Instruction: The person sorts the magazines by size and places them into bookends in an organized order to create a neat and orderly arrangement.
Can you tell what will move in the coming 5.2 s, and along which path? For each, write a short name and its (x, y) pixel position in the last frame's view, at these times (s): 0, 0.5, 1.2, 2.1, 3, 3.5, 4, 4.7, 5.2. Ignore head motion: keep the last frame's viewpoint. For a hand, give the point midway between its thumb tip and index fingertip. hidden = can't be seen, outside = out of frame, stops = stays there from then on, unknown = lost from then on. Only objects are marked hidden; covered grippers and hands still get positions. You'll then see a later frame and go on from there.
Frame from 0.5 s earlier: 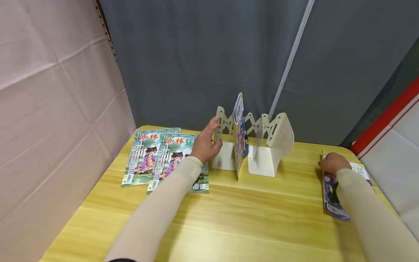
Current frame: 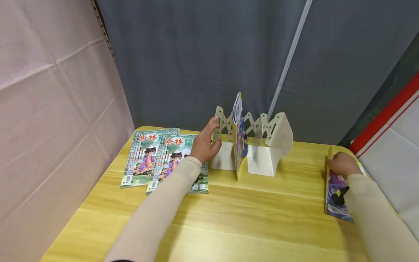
purple magazine with yellow back cover: (345, 186) (344, 186) (346, 184) (348, 181) (352, 169) (346, 168) (335, 162) (304, 159) (277, 153)

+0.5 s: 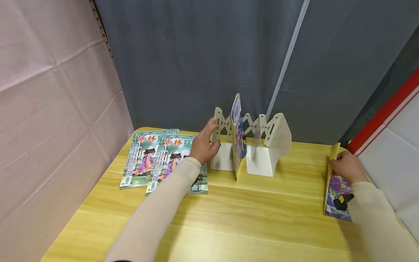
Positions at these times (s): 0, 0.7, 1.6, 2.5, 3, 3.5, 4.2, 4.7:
purple magazine with yellow back cover: (342, 186) (344, 184) (345, 180) (349, 168) (343, 166) (331, 161) (301, 158) (275, 152)
right hand: (334, 163) (345, 162) (357, 163) (376, 163) (374, 163) (357, 158) (324, 153) (296, 148)

